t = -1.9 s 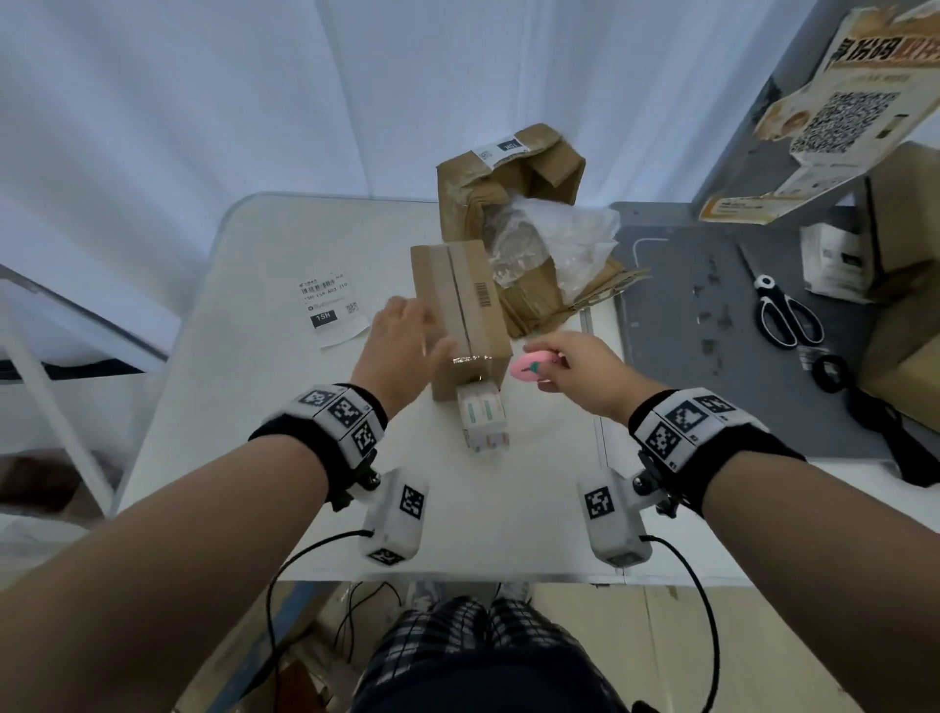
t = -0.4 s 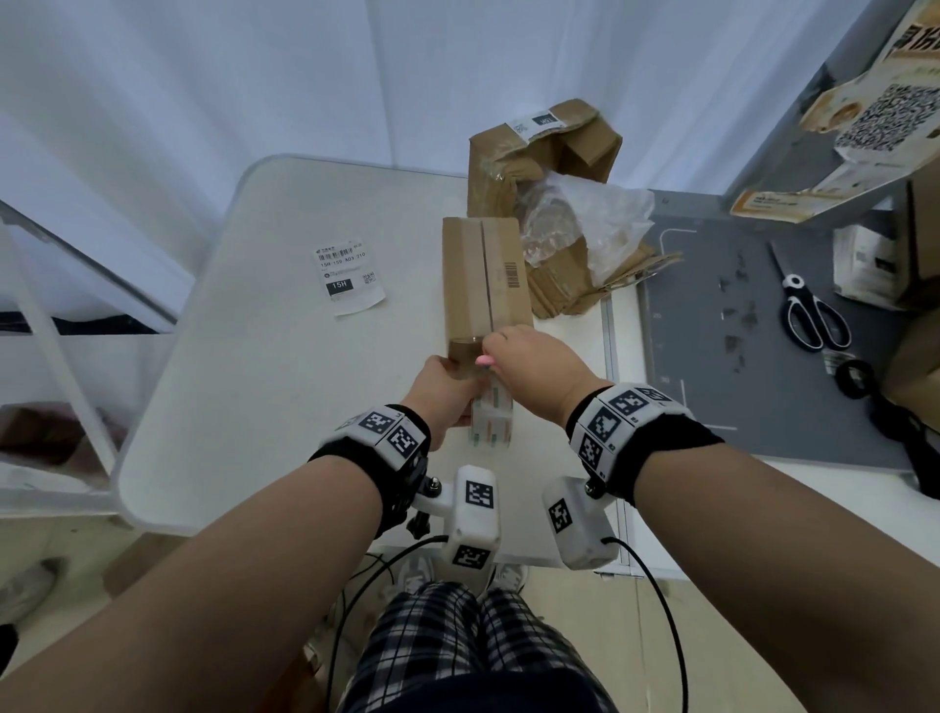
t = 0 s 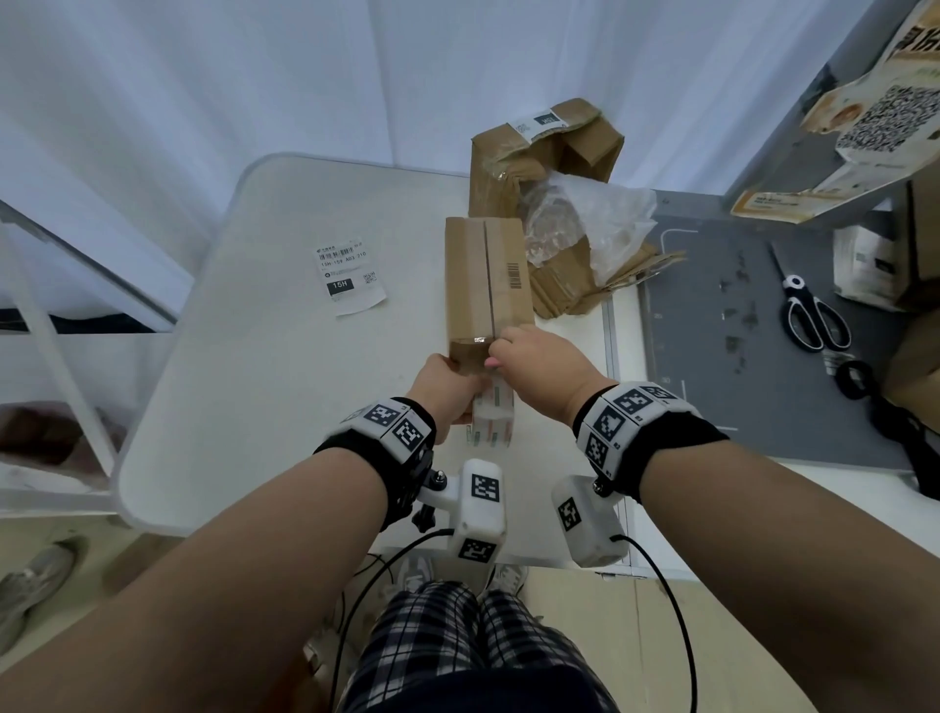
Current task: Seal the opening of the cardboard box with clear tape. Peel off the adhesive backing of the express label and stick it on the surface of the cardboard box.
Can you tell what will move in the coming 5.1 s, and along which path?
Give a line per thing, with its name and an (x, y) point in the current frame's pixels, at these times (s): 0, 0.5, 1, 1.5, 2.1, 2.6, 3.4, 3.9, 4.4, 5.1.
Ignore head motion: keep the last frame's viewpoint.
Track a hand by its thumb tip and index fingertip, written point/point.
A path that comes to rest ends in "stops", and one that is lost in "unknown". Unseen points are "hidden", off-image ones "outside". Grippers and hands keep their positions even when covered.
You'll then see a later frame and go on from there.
small sealed cardboard box: (489, 288) (489, 288) (489, 288) (489, 288) (496, 287) (490, 289) (473, 294) (459, 277) (453, 274) (442, 288)
clear tape roll: (492, 416) (473, 428) (550, 423) (605, 330) (575, 338) stops
pink mini cutter: (491, 362) (550, 364) (607, 365) (656, 365) (641, 367) (629, 369) stops
white express label: (350, 276) (350, 276) (350, 276) (350, 276) (350, 276) (350, 276) (350, 276) (350, 276) (352, 281) (364, 243)
left hand: (493, 376)/(483, 373) (473, 382)/(458, 371) (563, 410)/(548, 408) (577, 330)/(577, 343) (549, 320)/(540, 321) (453, 317)/(472, 287) (465, 342)/(471, 278) (358, 302)/(351, 273) (360, 301)/(357, 290) (347, 250)/(343, 253)
right hand: (488, 355)/(497, 360) (540, 363)/(538, 367) (606, 365)/(620, 377) (653, 360)/(661, 376) (607, 318)/(610, 312) (473, 350)/(481, 305) (462, 332)/(476, 286) (436, 302)/(483, 232) (432, 289)/(484, 236) (428, 281)/(471, 252)

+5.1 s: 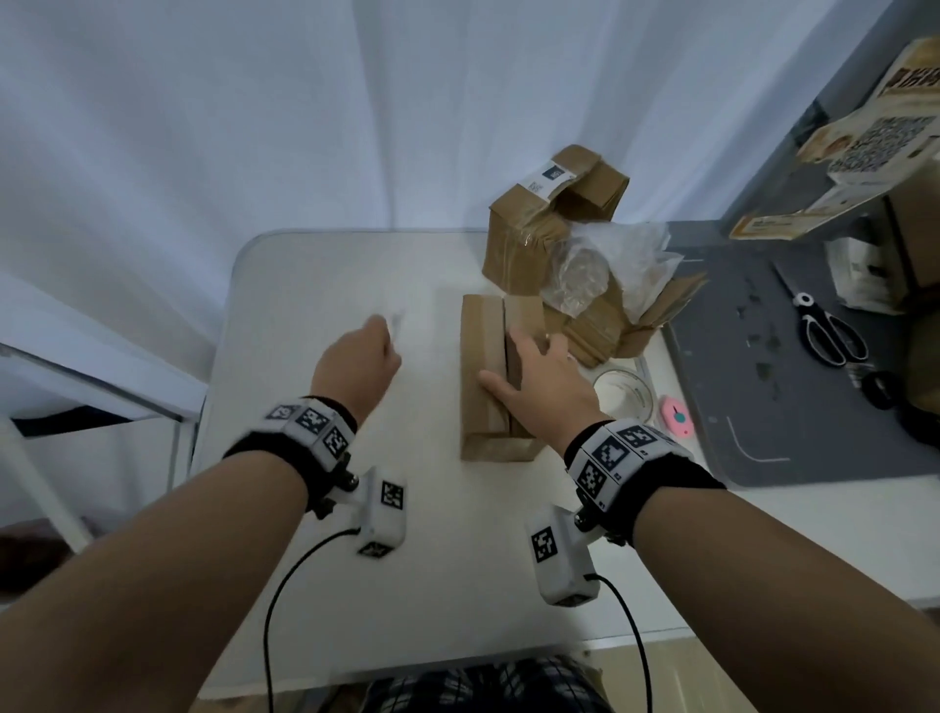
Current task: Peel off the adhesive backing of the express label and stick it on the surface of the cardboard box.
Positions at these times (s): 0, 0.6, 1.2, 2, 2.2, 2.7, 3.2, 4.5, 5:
white express label: (394, 326) (547, 291) (561, 311) (500, 321) (494, 324) (491, 336) (487, 339) (519, 226) (527, 250)
translucent label backing sheet: hidden hidden hidden hidden hidden hidden hidden (421, 242) (357, 321)
left hand: (386, 344)/(381, 347) (507, 263)/(501, 257) (521, 296)/(528, 305) (538, 261)/(548, 270) (534, 265)/(546, 276) (536, 271)/(544, 282) (530, 275)/(538, 287) (360, 256)/(385, 240) (373, 339)/(370, 345)
right hand: (482, 369)/(514, 327) (572, 261)/(556, 252) (563, 285)/(559, 274) (552, 273)/(537, 256) (547, 277)/(532, 261) (543, 280)/(524, 269) (540, 281)/(526, 278) (576, 229)/(565, 232) (568, 249)/(563, 248)

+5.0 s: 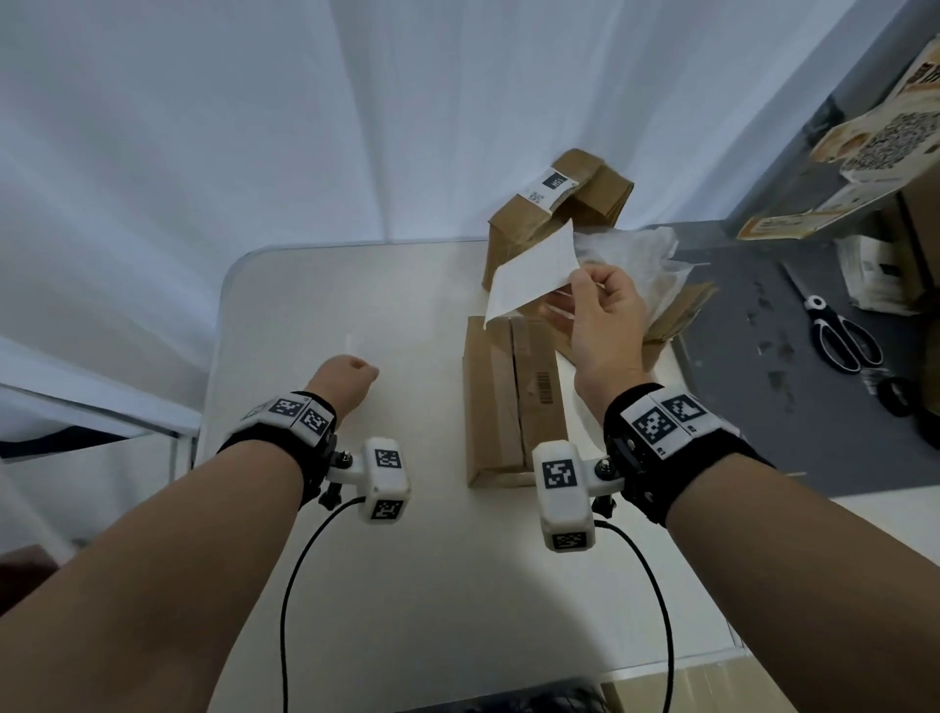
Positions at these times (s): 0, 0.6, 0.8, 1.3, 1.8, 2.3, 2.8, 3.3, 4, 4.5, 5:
small sealed cardboard box: (513, 400) (513, 400) (513, 400) (513, 400) (512, 406) (494, 394) (503, 393) (495, 386) (494, 395) (499, 387) (499, 387)
white express label: (532, 273) (531, 301) (536, 291) (597, 300) (656, 317) (652, 347) (579, 350) (540, 353) (514, 358) (515, 367) (515, 383)
translucent label backing sheet: (354, 350) hidden hidden hidden hidden (386, 353) stops
left hand: (372, 367)/(369, 371) (453, 334)/(436, 328) (545, 338)/(503, 283) (555, 287)/(551, 301) (592, 381)/(501, 325) (488, 465)/(488, 369) (494, 407)/(473, 371) (472, 430)/(475, 335) (483, 365)/(482, 327) (500, 371)/(497, 331) (505, 375)/(501, 326)
right hand: (575, 275)/(570, 274) (573, 287)/(564, 290) (583, 275)/(573, 278) (611, 293)/(616, 259) (671, 298)/(677, 308) (670, 331)/(666, 339) (595, 341)/(595, 348) (552, 335)/(550, 349) (524, 341)/(524, 359) (523, 346)/(527, 368) (506, 361)/(495, 318)

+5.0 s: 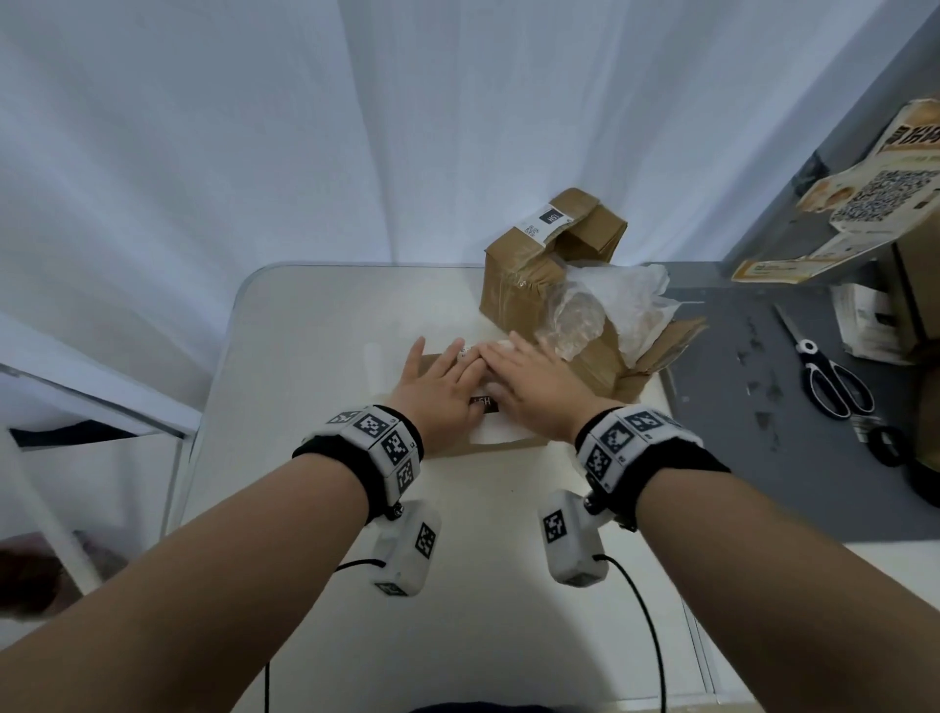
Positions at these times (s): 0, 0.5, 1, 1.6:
left hand: (485, 394)/(486, 348) (485, 375)/(473, 346) (498, 429)/(478, 354) (504, 429)/(470, 365)
right hand: (487, 380)/(481, 340) (486, 397)/(484, 342) (506, 435)/(501, 365) (523, 427)/(518, 374)

